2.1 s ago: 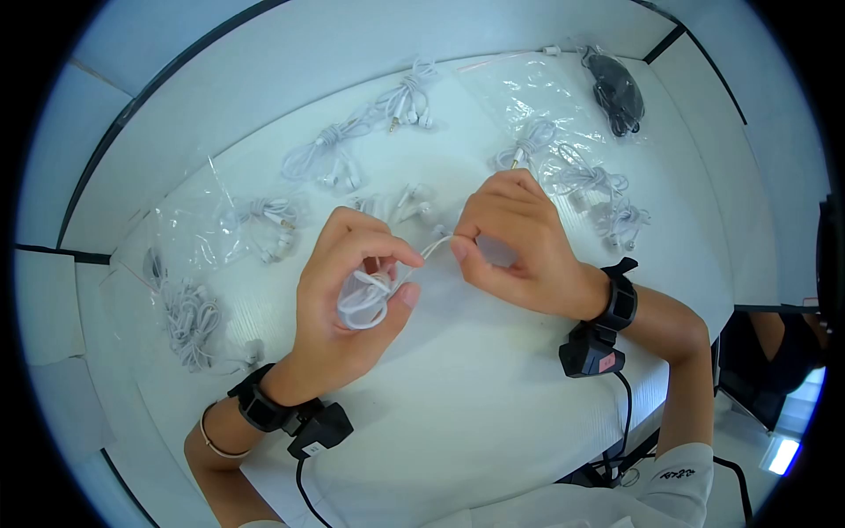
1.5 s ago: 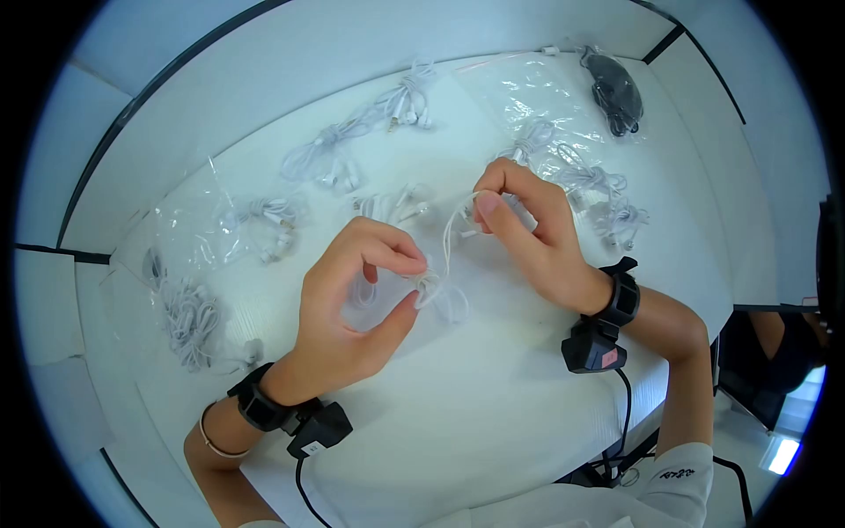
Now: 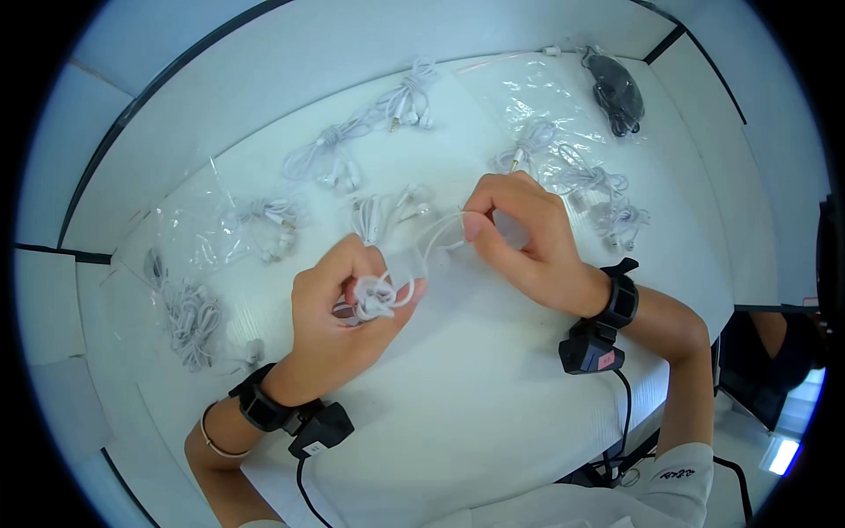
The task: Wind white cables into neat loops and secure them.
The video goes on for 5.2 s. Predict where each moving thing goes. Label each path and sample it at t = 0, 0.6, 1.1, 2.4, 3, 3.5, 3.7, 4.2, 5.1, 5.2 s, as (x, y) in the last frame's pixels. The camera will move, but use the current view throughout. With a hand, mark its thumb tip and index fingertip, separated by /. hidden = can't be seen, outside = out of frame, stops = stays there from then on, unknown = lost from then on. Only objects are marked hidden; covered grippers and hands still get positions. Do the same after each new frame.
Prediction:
white earphone cable: (378, 293) (346, 242) (372, 260) (390, 271) (339, 308) (364, 278) (374, 282) (343, 281) (375, 235) (377, 238)
left hand: (409, 292)/(363, 299) (374, 252)/(381, 250) (409, 280)/(385, 264) (420, 282)/(383, 268) (408, 291)/(359, 298) (407, 288)/(380, 278) (399, 279)/(366, 277) (400, 257)/(362, 276) (397, 258)/(374, 233) (398, 259)/(376, 233)
right hand: (475, 225)/(479, 232) (462, 228)/(514, 240) (452, 287)/(409, 211) (462, 266)/(468, 258) (463, 259)/(469, 257) (472, 231)/(476, 228) (474, 232)/(481, 231) (484, 220)/(498, 219) (505, 176)/(521, 198) (501, 194)/(518, 216)

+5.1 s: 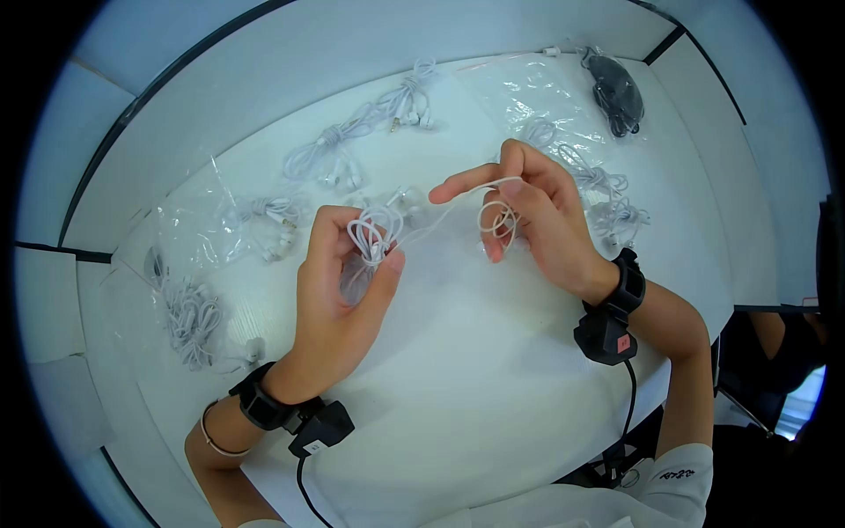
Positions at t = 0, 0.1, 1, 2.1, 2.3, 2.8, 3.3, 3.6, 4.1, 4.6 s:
white earphone cable: (376, 235) (378, 238) (389, 257) (329, 253) (334, 256) (337, 262) (224, 286) (199, 364) (403, 277) (389, 291)
left hand: (397, 258)/(375, 233) (399, 258)/(376, 233) (379, 261)/(383, 247) (345, 242)/(342, 236) (333, 236)/(359, 216) (297, 212)/(353, 219) (181, 273)/(227, 253) (158, 332)/(194, 308) (179, 294)/(208, 307) (173, 306)/(202, 327)
right hand: (505, 177)/(520, 199) (501, 195)/(517, 216) (449, 259)/(444, 217) (487, 180)/(492, 206) (501, 170)/(487, 191) (476, 194)/(474, 179) (607, 151)/(604, 140) (684, 176)/(702, 149) (639, 163)/(682, 138) (629, 163)/(664, 135)

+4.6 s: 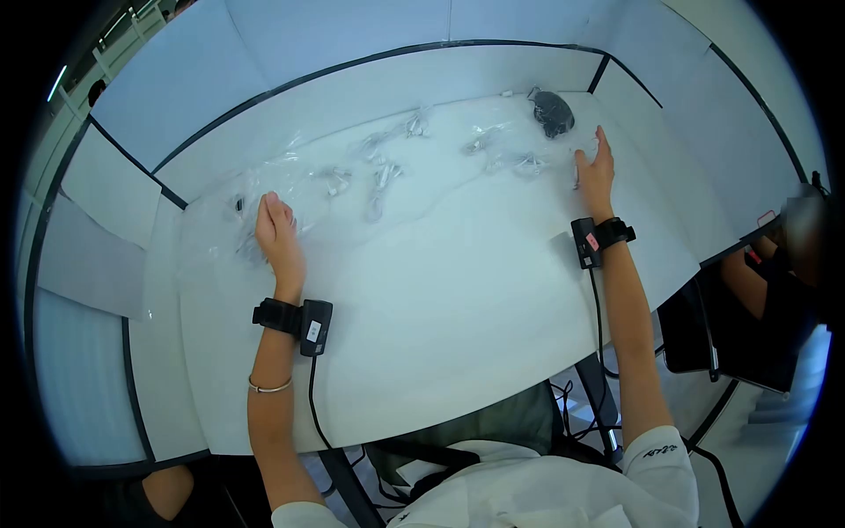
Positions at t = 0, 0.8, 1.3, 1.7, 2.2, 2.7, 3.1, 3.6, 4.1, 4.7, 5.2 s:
white earphone cable: (416, 215) (301, 226) (330, 257) (379, 276) (451, 300) (436, 246) (428, 275) (427, 270) (411, 272) (395, 258) (381, 250)
left hand: (270, 195)/(281, 221) (277, 202)/(289, 213) (303, 229)/(315, 247) (345, 252)/(356, 262) (398, 268)/(408, 283) (415, 276)/(419, 254) (419, 273)/(423, 266) (423, 274)/(428, 268) (414, 272)/(417, 274) (398, 256)/(400, 254) (387, 246)/(390, 244)
right hand: (578, 152)/(600, 127) (605, 147)/(612, 133) (550, 145)/(548, 126) (432, 261)/(431, 253) (456, 213)/(444, 229) (456, 239)/(432, 233) (444, 246)/(427, 244) (438, 247)/(429, 237) (442, 242)/(427, 220) (435, 253)/(422, 223) (415, 272)/(419, 266)

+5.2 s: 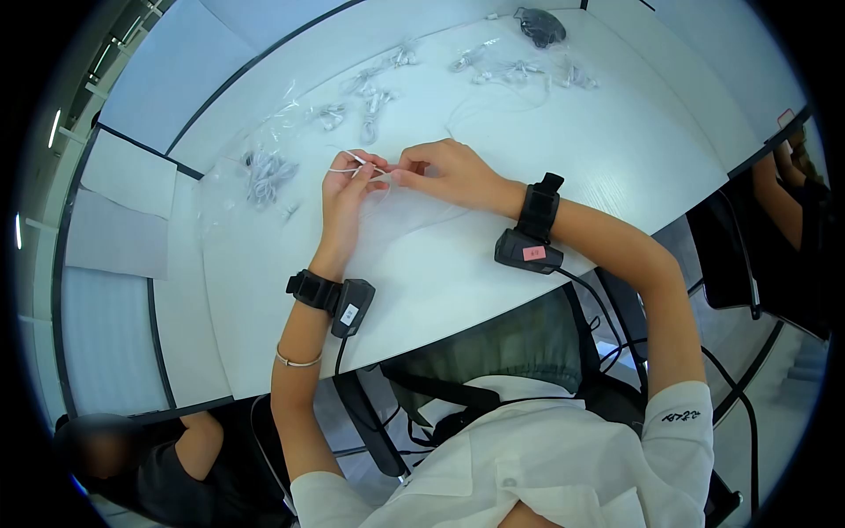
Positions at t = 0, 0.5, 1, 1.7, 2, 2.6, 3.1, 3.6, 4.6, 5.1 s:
white earphone cable: (363, 165) (368, 175) (370, 173) (358, 169) (360, 181) (375, 178) (385, 181) (383, 174) (392, 165) (394, 166)
left hand: (369, 160)/(373, 159) (349, 157)/(360, 162) (353, 153)/(362, 164) (331, 155)/(345, 151) (335, 154)/(347, 148) (356, 155)/(371, 159) (382, 169)/(397, 174) (380, 171)/(378, 194) (392, 174)/(390, 204) (384, 172)/(386, 203)
right hand: (396, 180)/(405, 178) (400, 187)/(414, 183) (389, 196)/(383, 193) (397, 179)/(398, 192) (396, 180)/(403, 187) (400, 169)/(401, 164) (399, 169)/(400, 159) (400, 166)/(388, 130) (404, 159)/(392, 152) (403, 154)/(391, 141)

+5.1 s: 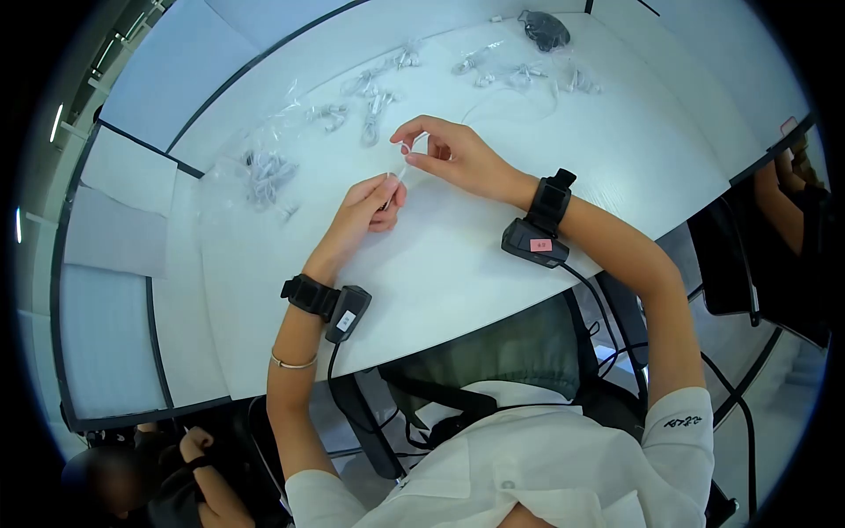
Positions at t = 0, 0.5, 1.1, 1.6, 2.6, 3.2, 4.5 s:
white earphone cable: (401, 169) (392, 160) (382, 150) (393, 173) (411, 183) (411, 155) (400, 159)
left hand: (392, 175)/(393, 206) (384, 165)/(387, 195) (369, 168)/(362, 186) (380, 175)/(376, 188) (407, 181)/(406, 203) (384, 169)/(378, 201) (386, 169)/(393, 197)
right hand: (411, 156)/(399, 144) (415, 147)/(418, 151) (415, 156)/(420, 160) (402, 178)/(398, 182) (407, 171)/(423, 178) (413, 158)/(399, 151) (417, 157)/(399, 155)

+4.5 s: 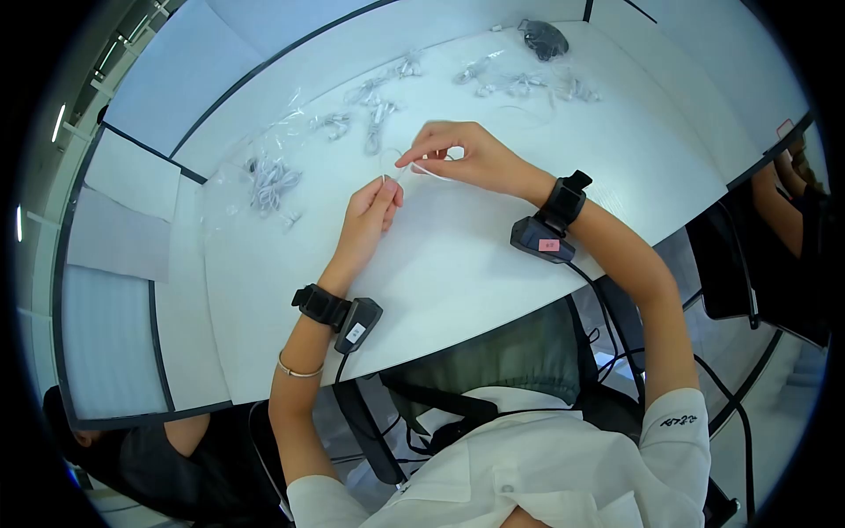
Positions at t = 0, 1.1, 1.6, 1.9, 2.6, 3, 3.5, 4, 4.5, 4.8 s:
white earphone cable: (405, 169) (410, 188) (420, 191) (410, 186) (417, 190) (421, 191) (416, 183) (381, 200) stops
left hand: (391, 178)/(397, 206) (409, 187)/(411, 213) (416, 192)/(421, 217) (405, 185)/(412, 211) (410, 186)/(423, 204) (409, 185)/(407, 216) (396, 175)/(396, 206) (354, 165)/(369, 189) (366, 164)/(380, 188) (377, 167)/(390, 193)
right hand: (422, 168)/(404, 165) (414, 170)/(424, 179) (413, 148)/(437, 175) (416, 170)/(431, 169) (420, 156)/(429, 179) (427, 148)/(440, 172) (424, 142)/(411, 154) (408, 204)/(418, 205) (399, 211)/(413, 204) (404, 203)/(412, 192)

